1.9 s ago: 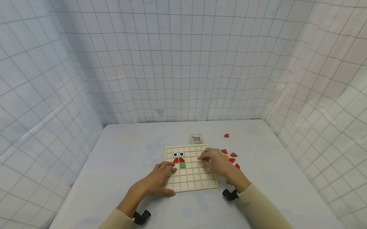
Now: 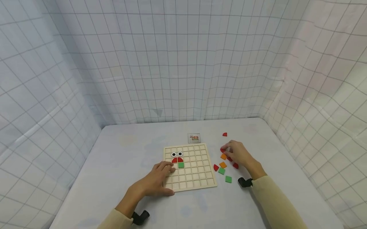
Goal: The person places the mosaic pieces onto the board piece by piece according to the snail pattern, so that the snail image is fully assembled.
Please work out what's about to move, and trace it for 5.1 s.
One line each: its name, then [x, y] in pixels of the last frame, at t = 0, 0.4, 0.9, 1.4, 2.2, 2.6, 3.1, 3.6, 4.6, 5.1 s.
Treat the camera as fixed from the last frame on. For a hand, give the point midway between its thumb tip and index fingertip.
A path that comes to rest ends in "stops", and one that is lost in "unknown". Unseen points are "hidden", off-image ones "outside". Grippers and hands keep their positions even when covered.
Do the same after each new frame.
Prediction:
red quarter-circle tile: [222, 150] [220, 150] [202, 159] [187, 170] [181, 173] stops
right hand: [217, 151] [213, 151] [196, 161] [181, 172] [175, 175] [175, 174] [176, 173] [177, 173] [216, 172] [215, 172]

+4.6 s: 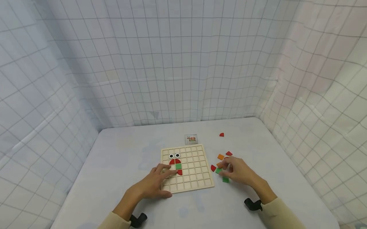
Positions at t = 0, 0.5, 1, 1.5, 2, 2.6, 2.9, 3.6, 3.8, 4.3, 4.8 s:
green square tile: [218, 171] [218, 171] [218, 171] [214, 167] [205, 169] [196, 171] [191, 172] [187, 172] stops
right hand: [213, 172] [212, 173] [212, 172] [208, 169] [200, 170] [190, 171] [185, 172] [182, 173] [182, 173] stops

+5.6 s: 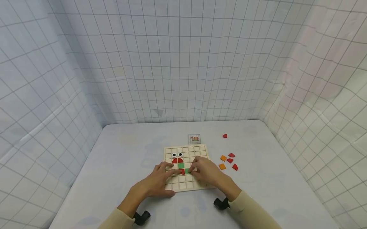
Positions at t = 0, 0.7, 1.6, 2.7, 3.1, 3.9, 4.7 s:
green square tile: hidden hidden [228, 180] [226, 178] [219, 175] [204, 172] [198, 172]
right hand: [184, 173] [205, 172] [220, 181] [218, 179] [212, 176] [196, 173] [190, 173]

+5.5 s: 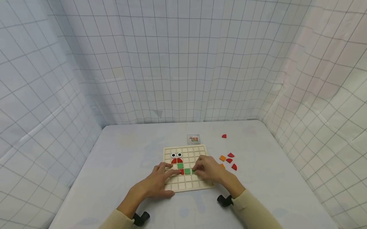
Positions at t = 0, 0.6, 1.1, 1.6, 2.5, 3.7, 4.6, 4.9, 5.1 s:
red quarter-circle tile: [214, 169] [214, 169] [214, 169] [214, 169] [214, 169] [214, 167] [209, 167] [207, 168] [206, 168]
right hand: [188, 172] [188, 172] [187, 172] [187, 172] [205, 166] [208, 168] [202, 169] [199, 171] [197, 171]

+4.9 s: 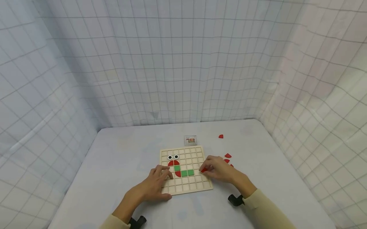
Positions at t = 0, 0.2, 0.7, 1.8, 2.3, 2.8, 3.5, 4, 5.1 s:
red quarter-circle tile: [204, 170] [203, 170] [201, 171] [196, 172] stops
right hand: [196, 172] [195, 173] [193, 174] [190, 173] [191, 173] [192, 172] [203, 165] [212, 160] [221, 158]

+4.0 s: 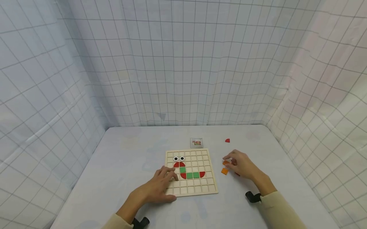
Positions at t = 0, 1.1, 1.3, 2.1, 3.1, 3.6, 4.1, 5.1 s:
red quarter-circle tile: hidden [234, 160] [234, 160] [235, 159] [234, 157] [229, 156] [215, 158] [190, 163]
right hand: [218, 163] [227, 162] [227, 162] [229, 162] [227, 160] [221, 158] [207, 158] [185, 162]

